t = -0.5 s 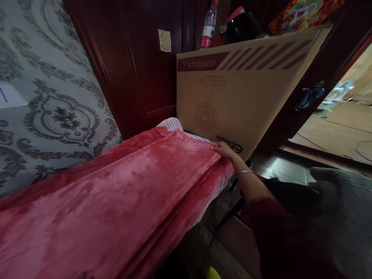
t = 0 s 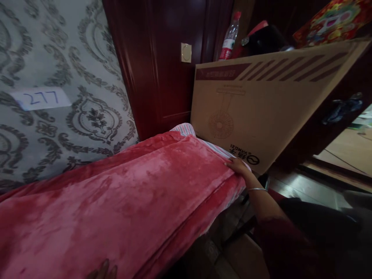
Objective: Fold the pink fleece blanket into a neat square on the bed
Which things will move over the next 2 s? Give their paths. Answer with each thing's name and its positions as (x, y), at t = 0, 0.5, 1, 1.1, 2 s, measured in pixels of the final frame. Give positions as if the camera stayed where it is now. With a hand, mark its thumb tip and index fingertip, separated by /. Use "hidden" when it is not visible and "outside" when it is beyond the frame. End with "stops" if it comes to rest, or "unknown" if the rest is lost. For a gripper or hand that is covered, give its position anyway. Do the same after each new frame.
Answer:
pink fleece blanket: (110, 213) (125, 199) (137, 195) (139, 194) (136, 198)
right hand: (225, 164)/(225, 162) (203, 146)/(202, 142) (189, 137)/(191, 138) stops

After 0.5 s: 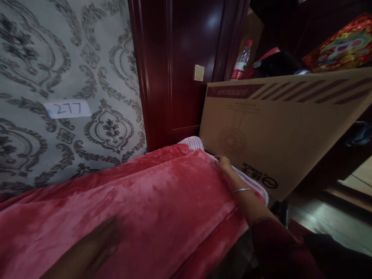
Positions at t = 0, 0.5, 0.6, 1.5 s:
pink fleece blanket: (128, 213) (141, 209) (143, 208) (139, 212)
left hand: (112, 239)/(119, 216) (138, 197)/(135, 187) stops
right hand: (214, 161)/(213, 157) (199, 150)/(200, 152) stops

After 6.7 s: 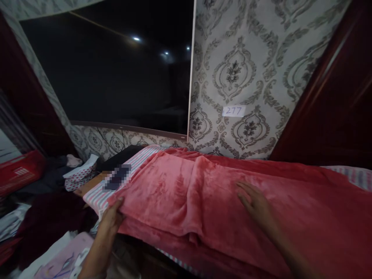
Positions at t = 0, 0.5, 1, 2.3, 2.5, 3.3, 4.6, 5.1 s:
pink fleece blanket: hidden (206, 198) (192, 194) (200, 199) (212, 206) (303, 219) (298, 223) (267, 202)
right hand: (241, 194)/(235, 185) (175, 160)/(175, 159) (165, 159)/(166, 160) (171, 133)/(171, 131) (188, 132)/(189, 129) (228, 168)/(225, 160) (236, 176)/(233, 164) (198, 161)/(197, 158)

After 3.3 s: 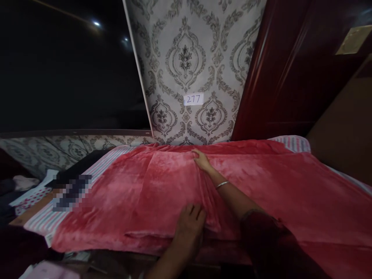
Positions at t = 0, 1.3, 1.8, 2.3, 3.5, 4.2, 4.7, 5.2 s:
pink fleece blanket: (247, 190) (247, 192) (222, 182) (208, 193) (197, 190) (195, 192) (209, 199) (226, 196)
left hand: (198, 219)/(207, 212) (140, 208)/(138, 199) (140, 236)/(139, 209) (135, 234)/(140, 213) unknown
right hand: (193, 158)/(191, 150) (201, 163)/(198, 153) (167, 156)/(165, 154) unknown

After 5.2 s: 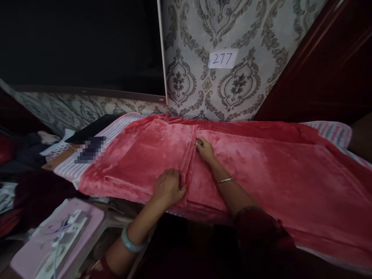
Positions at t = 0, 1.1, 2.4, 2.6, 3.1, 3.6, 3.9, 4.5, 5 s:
pink fleece blanket: (238, 172) (227, 172) (214, 163) (214, 164) (219, 169) (225, 174) (231, 172) (223, 173) (225, 174)
left hand: (182, 184)/(179, 180) (174, 191)/(182, 179) (166, 132)/(163, 126) (166, 133)/(163, 126) (166, 132)/(164, 127) (158, 135)/(159, 130) (154, 147)/(157, 139) (152, 159)/(152, 148) (151, 165)/(151, 155)

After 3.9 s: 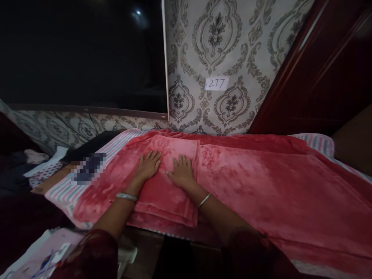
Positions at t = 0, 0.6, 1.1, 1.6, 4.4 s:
pink fleece blanket: (238, 186) (232, 187) (234, 188) (242, 189) (225, 181)
left hand: (159, 163)/(161, 155) (158, 175)/(157, 163) (157, 182)/(156, 171) (188, 218)/(193, 203) (197, 216)/(200, 213)
right hand: (167, 173)/(175, 159) (169, 188)/(171, 171) (191, 213)/(184, 198) (208, 214)/(197, 197) (196, 141)/(196, 139)

